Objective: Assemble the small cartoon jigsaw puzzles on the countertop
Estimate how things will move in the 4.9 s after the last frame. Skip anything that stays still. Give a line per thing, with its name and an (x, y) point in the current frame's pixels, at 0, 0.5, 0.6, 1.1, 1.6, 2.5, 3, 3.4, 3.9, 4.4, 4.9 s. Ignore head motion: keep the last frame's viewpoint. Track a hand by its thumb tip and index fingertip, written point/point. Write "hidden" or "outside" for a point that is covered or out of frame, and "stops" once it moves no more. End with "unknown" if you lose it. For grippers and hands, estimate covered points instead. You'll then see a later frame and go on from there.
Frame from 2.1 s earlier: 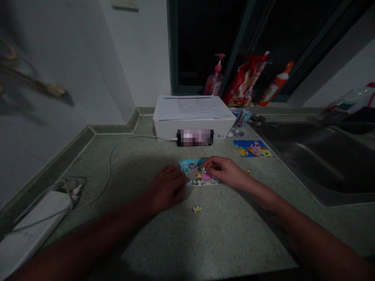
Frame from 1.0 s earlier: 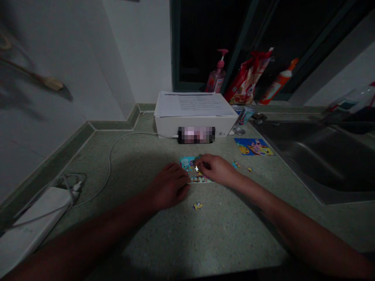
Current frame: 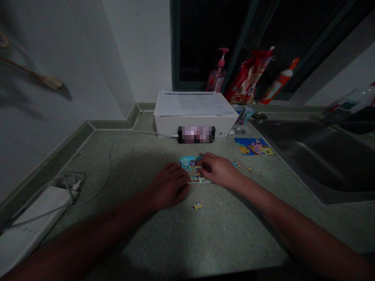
left hand: (189, 185)/(191, 186) (189, 185)/(191, 187) (188, 185)/(192, 187) (188, 184)/(191, 187) (189, 185)/(192, 186) (195, 196)/(201, 180) stops

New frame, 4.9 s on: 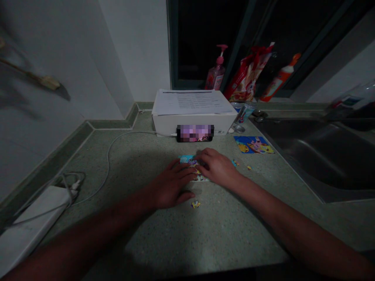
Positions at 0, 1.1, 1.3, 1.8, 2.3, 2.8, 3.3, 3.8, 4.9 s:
yellow jigsaw piece: (196, 205) (196, 205) (196, 205) (196, 205) (195, 204) (193, 200) (191, 184) (193, 185) (193, 181)
left hand: (194, 196)/(202, 179) (194, 197)/(201, 179) (194, 196)/(201, 179) (189, 186)/(196, 176) (181, 181)/(189, 179) (187, 192)/(194, 191) (189, 188)/(190, 187) (188, 184)/(192, 184) (187, 184)/(190, 183)
right hand: (199, 164)/(195, 164) (198, 166)/(193, 164) (200, 165)/(196, 165) (210, 173)/(205, 175) (201, 206)/(196, 204) (202, 200)/(199, 203) (196, 187)/(195, 188) (198, 184)/(197, 185) (196, 184)/(194, 184)

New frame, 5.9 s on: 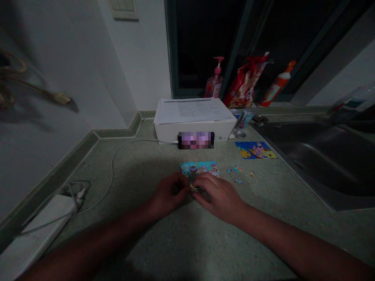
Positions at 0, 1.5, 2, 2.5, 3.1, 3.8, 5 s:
yellow jigsaw piece: (192, 187) (202, 172) stops
left hand: (189, 188)/(187, 189) (184, 183)/(188, 181) stops
right hand: (196, 192)/(193, 188) (208, 174)/(203, 171) (207, 175)/(202, 172) (207, 174)/(203, 172) (207, 174)/(202, 171) (205, 174)/(201, 170) (205, 177)/(200, 172)

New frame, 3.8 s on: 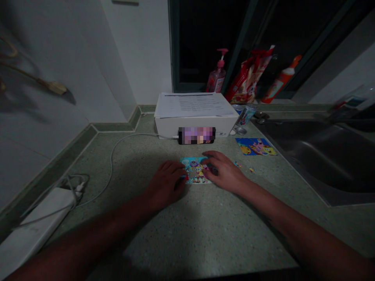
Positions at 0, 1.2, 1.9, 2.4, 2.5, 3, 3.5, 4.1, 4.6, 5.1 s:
yellow jigsaw piece: (202, 169) (202, 169) (200, 168) (202, 166) (199, 168) (193, 180) (205, 167) (197, 180) (198, 179) (203, 169)
left hand: (183, 179)/(188, 178) (183, 179)/(188, 178) (182, 180)/(188, 178) (185, 179)/(190, 177) (187, 181)/(191, 177) (187, 180)/(189, 182) (186, 179)/(192, 178) (187, 188)/(196, 185) (189, 186)/(198, 183) (188, 176)/(190, 178)
right hand: (205, 169)/(201, 165) (205, 172)/(200, 168) (205, 168)/(201, 169) (205, 163)/(201, 165) (204, 166)/(200, 168) (196, 178)/(194, 180) (210, 167)/(206, 169) (200, 182)/(200, 184) (202, 182)/(204, 186) (208, 171)/(205, 173)

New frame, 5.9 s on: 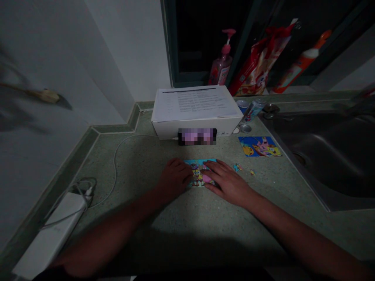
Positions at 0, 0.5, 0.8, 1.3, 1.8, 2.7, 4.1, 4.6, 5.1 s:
left hand: (192, 174)/(192, 176) (193, 174)/(194, 177) (192, 176)/(196, 176) (193, 179)/(197, 177) (192, 180)/(196, 178) (192, 181)/(197, 177) (179, 168)/(186, 162) stops
right hand: (206, 184)/(200, 173) (207, 183)/(199, 174) (207, 183)/(200, 174) (206, 183)/(201, 173) (206, 182)/(200, 173) (206, 182)/(200, 172) (219, 168)/(211, 162) stops

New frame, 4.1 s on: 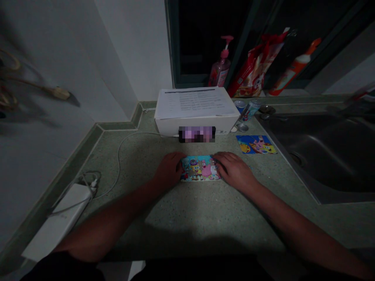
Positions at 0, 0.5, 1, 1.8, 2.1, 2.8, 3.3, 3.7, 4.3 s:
right hand: (218, 163)/(210, 159) (219, 164)/(210, 160) (218, 165)/(209, 160) (218, 165)/(210, 161) (218, 165)/(210, 162) (235, 169)/(227, 164) (235, 166)/(227, 164) (236, 163)/(229, 163) (238, 160)/(230, 159)

